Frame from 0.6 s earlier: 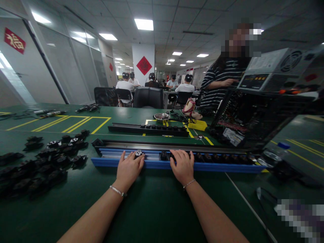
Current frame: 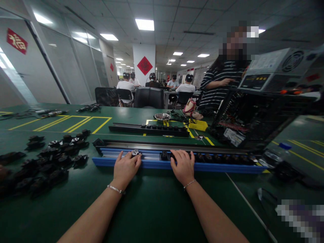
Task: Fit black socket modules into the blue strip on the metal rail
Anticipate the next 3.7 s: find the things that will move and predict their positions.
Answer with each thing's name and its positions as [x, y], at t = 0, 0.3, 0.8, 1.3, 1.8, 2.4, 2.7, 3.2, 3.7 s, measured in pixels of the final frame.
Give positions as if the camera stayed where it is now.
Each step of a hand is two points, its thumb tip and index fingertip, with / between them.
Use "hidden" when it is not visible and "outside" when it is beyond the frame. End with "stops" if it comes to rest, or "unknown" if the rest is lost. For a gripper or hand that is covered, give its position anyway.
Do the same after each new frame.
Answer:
black socket module: [136, 154] [134, 154] [130, 153] [129, 156] [126, 154] [121, 152] [115, 152] [110, 152] [104, 151]
left hand: [140, 158]/[141, 155] [138, 158]/[139, 155] [133, 156]/[134, 154] [132, 155]/[131, 149] [130, 152]/[125, 151] [124, 152]/[120, 151] [119, 151]/[116, 151] [115, 151]/[111, 151] [109, 150]/[104, 148]

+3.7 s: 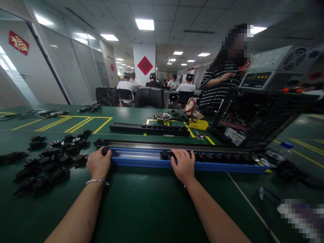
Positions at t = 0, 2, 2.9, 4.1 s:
black socket module: [105, 151] [86, 155] [87, 158] [87, 158]
left hand: [110, 150]/[105, 148] [93, 152]/[88, 152] [117, 145]/[116, 141] [164, 156]/[161, 151]

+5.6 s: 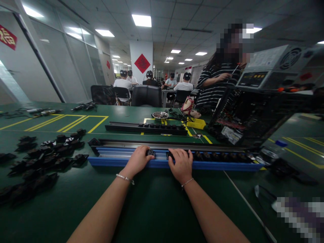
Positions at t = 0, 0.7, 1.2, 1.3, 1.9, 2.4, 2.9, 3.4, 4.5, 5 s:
black socket module: [151, 153] [147, 154] [144, 154] [144, 154] [140, 154] [139, 153] [138, 153] [137, 154] [133, 153] [130, 153]
left hand: [153, 156]/[151, 150] [148, 156]/[147, 150] [145, 156]/[144, 150] [145, 156]/[144, 150] [142, 156]/[141, 150] [140, 156]/[140, 150] [139, 156]/[139, 150] [139, 156]/[139, 151] [133, 156]/[134, 149] [130, 156]/[132, 149]

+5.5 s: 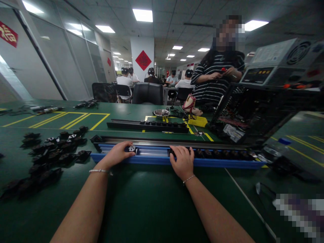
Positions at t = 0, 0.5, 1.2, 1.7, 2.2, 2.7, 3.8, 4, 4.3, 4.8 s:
black socket module: [132, 149] [131, 149] [128, 149] [127, 148] [126, 149] [122, 149] [108, 149] [106, 149] [102, 149] [98, 149]
left hand: [135, 153]/[133, 147] [133, 152]/[132, 147] [131, 151]/[130, 145] [130, 151]/[129, 147] [131, 150]/[125, 148] [126, 149]/[119, 148] [112, 148]/[106, 148] [110, 148]/[104, 147] [108, 147]/[101, 147] [103, 147]/[97, 146]

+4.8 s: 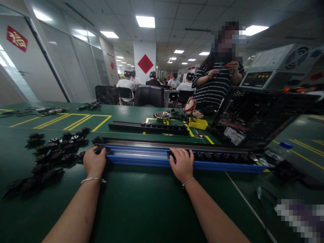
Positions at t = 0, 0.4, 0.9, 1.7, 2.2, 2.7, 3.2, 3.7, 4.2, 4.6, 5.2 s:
black socket module: [99, 150] [93, 150] [87, 151] [78, 154] [76, 164] [78, 166] [80, 170] stops
black socket module: [171, 155] [171, 155] [171, 155] [171, 155] [171, 155] [171, 155] [169, 155] [165, 154] [160, 154] [158, 154] [156, 153]
left hand: [104, 148]/[98, 147] [100, 148]/[94, 148] [95, 147]/[88, 148] [87, 149]/[77, 151] [84, 159]/[78, 161] [84, 164]/[73, 164] [150, 165]/[148, 153] [151, 168]/[154, 155] [151, 171]/[158, 157] [156, 170]/[163, 155] [158, 169]/[161, 153]
right hand: [171, 156]/[170, 149] [171, 156]/[170, 149] [171, 156]/[170, 149] [171, 156]/[170, 149] [171, 156]/[170, 149] [173, 157]/[173, 148] [173, 158]/[173, 156] [169, 159]/[169, 156] [164, 162]/[163, 156] [163, 166]/[161, 157] [164, 166]/[161, 158]

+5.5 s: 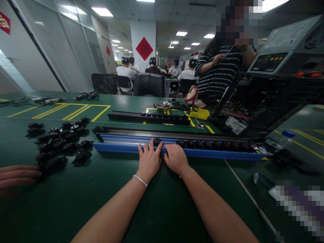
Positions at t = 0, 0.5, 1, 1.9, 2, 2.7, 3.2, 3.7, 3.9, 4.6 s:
black socket module: [156, 142] [153, 141] [152, 142] [148, 141] [147, 141] [145, 141] stops
left hand: [159, 156]/[162, 143] [157, 155]/[158, 142] [157, 154]/[158, 142] [155, 152]/[152, 140] [155, 151]/[151, 140] [153, 149]/[150, 140] stops

